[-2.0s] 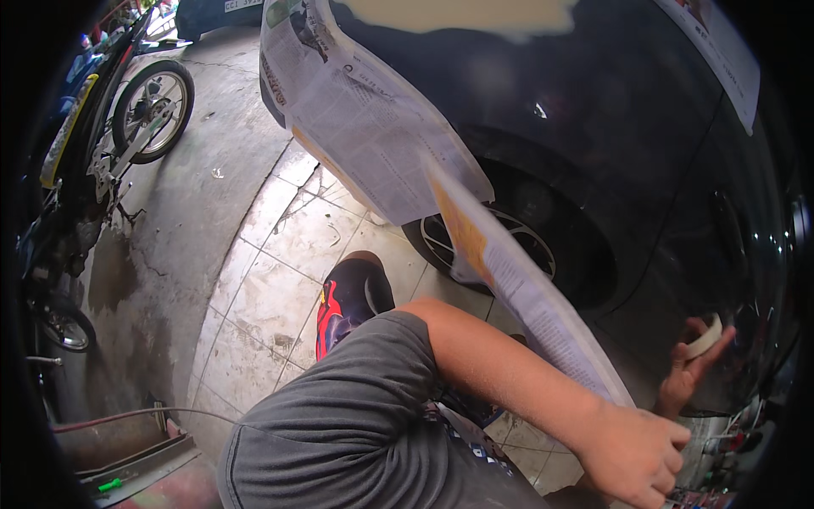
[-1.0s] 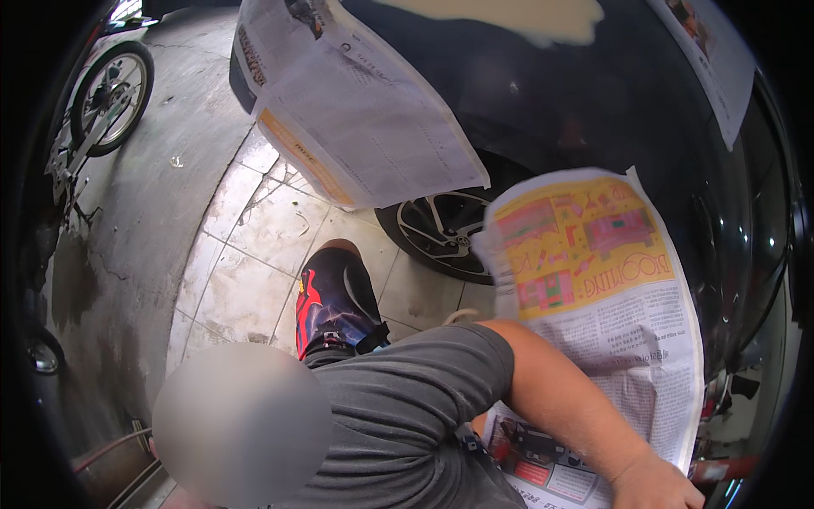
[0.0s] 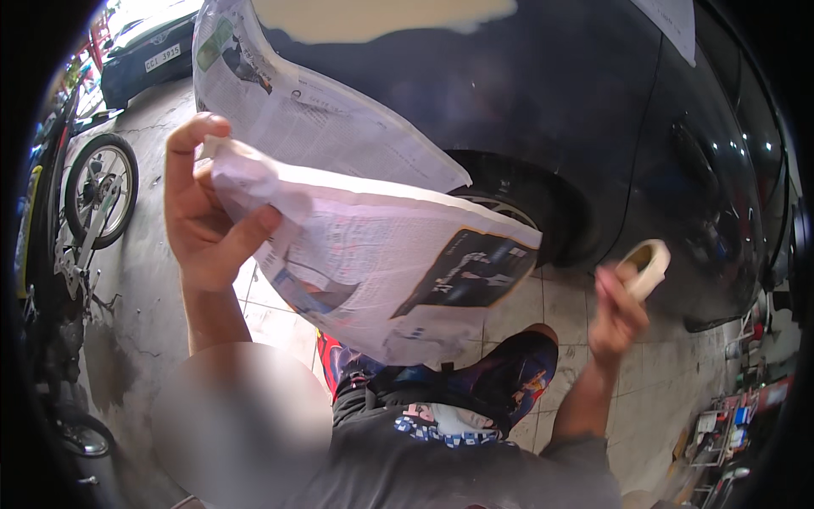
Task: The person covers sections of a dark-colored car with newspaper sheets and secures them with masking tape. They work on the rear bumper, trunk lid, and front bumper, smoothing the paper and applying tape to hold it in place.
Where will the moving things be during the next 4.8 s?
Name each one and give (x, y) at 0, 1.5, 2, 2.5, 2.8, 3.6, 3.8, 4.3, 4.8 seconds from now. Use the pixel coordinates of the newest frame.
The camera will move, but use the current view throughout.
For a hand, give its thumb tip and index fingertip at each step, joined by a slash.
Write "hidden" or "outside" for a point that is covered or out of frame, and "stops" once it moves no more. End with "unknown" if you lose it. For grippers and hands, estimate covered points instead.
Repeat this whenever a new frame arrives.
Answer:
masking tape roll: (645, 270) (605, 138) (556, 87) (554, 81) (554, 99) (584, 112) (586, 111) (603, 119) (610, 134)
newspaper sheet with black and yellow advert: (388, 267) (369, 200) (345, 157) (350, 135) (360, 131) (390, 140) (392, 145) (406, 152) (403, 143)
left hand: (275, 216)/(214, 118) (263, 118)/(266, 100) (271, 58)/(276, 55) (278, 57)/(273, 54) (268, 54)/(239, 56) (356, 72)/(319, 48) (351, 70)/(311, 46) (287, 65)/(255, 54) (396, 92)/(359, 55)
right hand: (590, 297)/(597, 285) (558, 180)/(560, 154) (501, 108)/(510, 111) (495, 102)/(511, 108) (506, 110)/(514, 111) (555, 135)/(555, 121) (559, 130)/(557, 117) (552, 107)/(571, 127) (551, 115)/(573, 136)

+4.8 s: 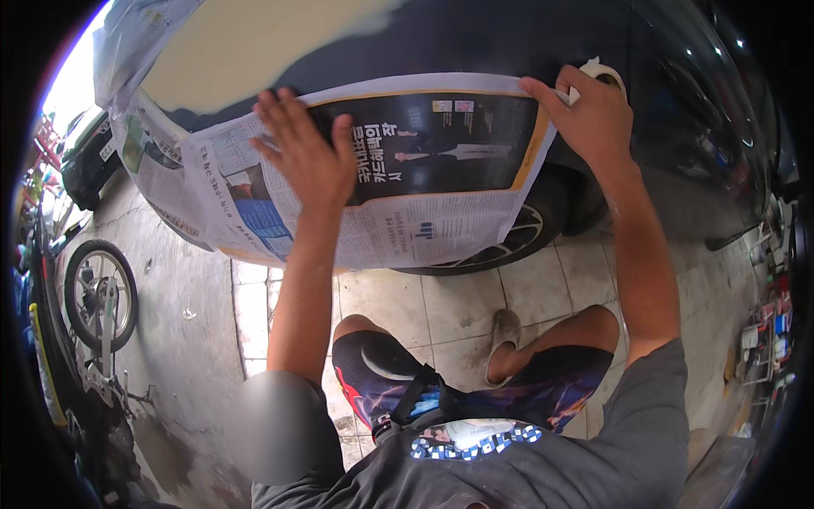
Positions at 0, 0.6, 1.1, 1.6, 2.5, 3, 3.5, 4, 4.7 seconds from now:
masking tape roll: (603, 83) (596, 82) (661, 117) (591, 235) hidden hidden hidden hidden hidden
newspaper sheet with black and yellow advert: (369, 176) (361, 179) (391, 175) stops
left hand: (342, 117)/(284, 93) (267, 129)/(252, 116) (277, 129)/(256, 103) (577, 242)/(580, 195) unknown
right hand: (529, 81)/(561, 97) (545, 77)/(560, 87) (630, 90)/(634, 104) (586, 271)/(609, 207) unknown

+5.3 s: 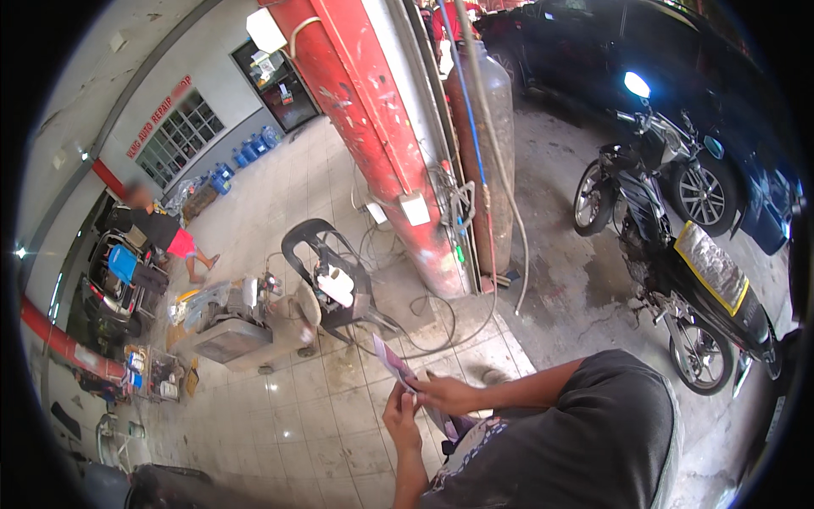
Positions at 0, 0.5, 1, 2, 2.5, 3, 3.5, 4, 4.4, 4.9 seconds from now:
large newspaper sheet with portrait photos: (404, 375) (513, 340) (664, 282) (736, 267) (746, 241) (746, 250) (748, 247) (753, 249) (749, 249) (745, 253)
left hand: (407, 394)/(404, 384) (541, 377)/(527, 367) (671, 337)/(660, 324) (739, 306)/(738, 289) (746, 276)/(743, 261) (743, 277)/(739, 265) (747, 271)/(745, 259) (753, 266)/(751, 254) (747, 263)/(744, 253) (744, 267)/(742, 258)
right hand: (419, 399)/(405, 377) (541, 371)/(534, 376) (671, 333)/(673, 331) (739, 303)/(736, 297) (749, 271)/(747, 268) (751, 270)/(749, 270) (750, 265)/(747, 264) stops

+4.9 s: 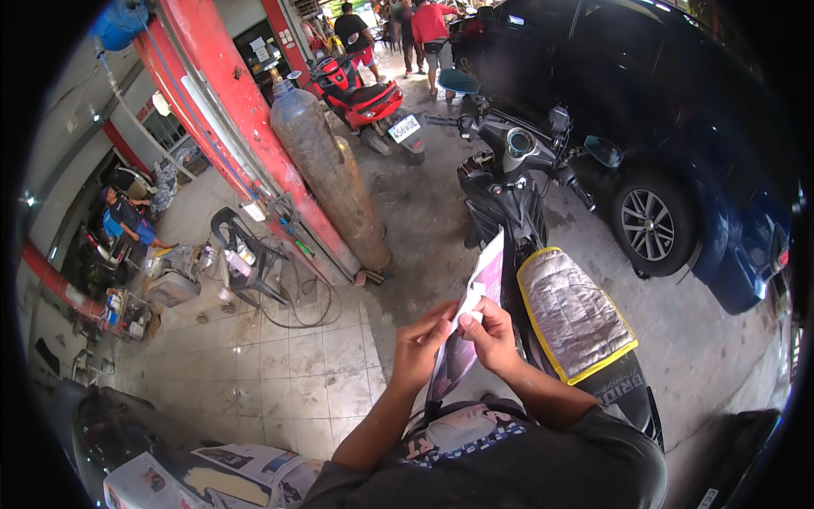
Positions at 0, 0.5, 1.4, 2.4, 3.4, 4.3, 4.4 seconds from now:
masking tape roll: hidden hidden hidden (639, 223) (592, 271) (298, 298) (287, 286)
large newspaper sheet with portrait photos: (471, 303) (463, 306) (362, 290) (343, 342) (340, 423) (242, 324) (243, 319)
newspaper sheet with maroon banner: hidden hidden (537, 292) (595, 287) (571, 302) (583, 301) (583, 301)
left hand: (447, 323)/(456, 309) (437, 320)/(444, 316) (258, 303)/(266, 301) (163, 380)/(165, 380) outside (207, 314)/(205, 311) (222, 309)/(218, 304)
right hand: (462, 320)/(459, 318) (458, 317)/(460, 323) (630, 250)/(630, 250) (617, 212)/(621, 210) (566, 277)/(578, 265) (294, 336)/(284, 321) (280, 319)/(272, 297)

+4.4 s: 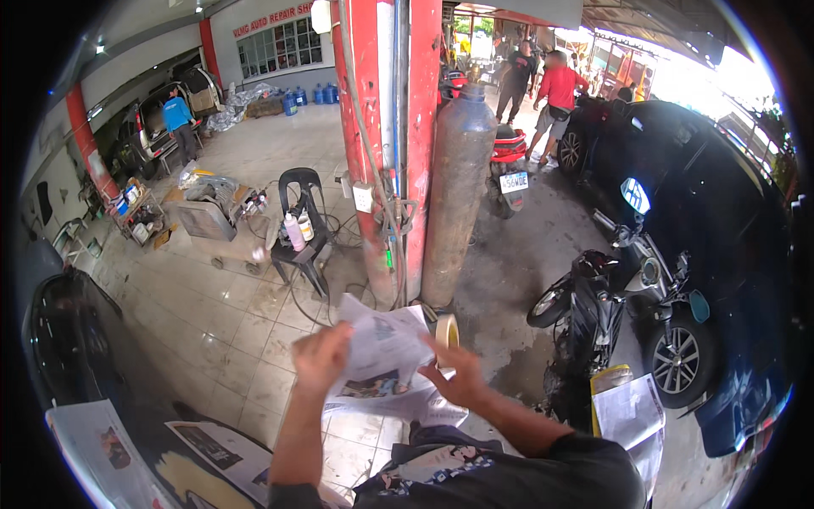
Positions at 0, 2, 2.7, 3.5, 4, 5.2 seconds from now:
masking tape roll: (448, 338) (151, 228) (120, 175) hidden hidden (143, 302)
large newspaper sheet with portrait photos: (382, 363) (168, 253) (133, 251) (79, 335) (86, 375) (104, 377)
left hand: (344, 333)/(346, 327) (149, 267)/(149, 265) (150, 338)/(146, 337) unknown
right hand: (421, 372)/(420, 342) (147, 245)/(150, 243) (123, 189)/(124, 186) (96, 291)/(98, 292) (112, 329)/(113, 331) (148, 303)/(139, 302)

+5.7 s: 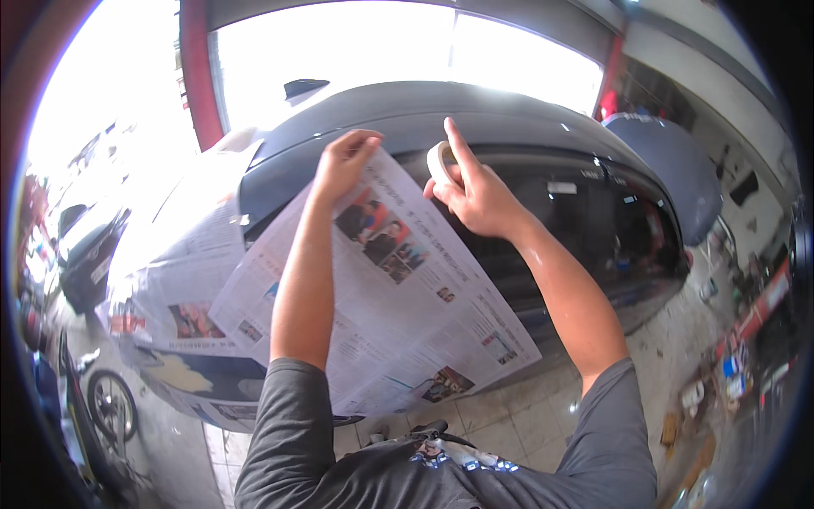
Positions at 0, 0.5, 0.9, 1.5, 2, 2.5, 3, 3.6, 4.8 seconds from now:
masking tape roll: (441, 167) (398, 153) (401, 152) (390, 158) (386, 158) (387, 154) (394, 155) (367, 161) (365, 152)
large newspaper sheet with portrait photos: (375, 299) (368, 299) (359, 303) (347, 299) (344, 295) (341, 292) (342, 290) (337, 291) (390, 313)
left hand: (377, 139)/(379, 140) (368, 141)/(380, 129) (376, 151)/(379, 128) (391, 180)/(379, 130) (387, 189)/(381, 129) (370, 155)/(378, 130) (386, 170)/(381, 132) (345, 137)/(377, 140) (337, 150)/(343, 143)
right hand: (441, 187)/(453, 125) (405, 178)/(402, 122) (410, 179)/(389, 173) (400, 183)/(385, 180) (393, 188)/(384, 174) (388, 186)/(391, 173) (384, 179)/(386, 169) (357, 194)/(361, 176) (338, 179)/(342, 185)

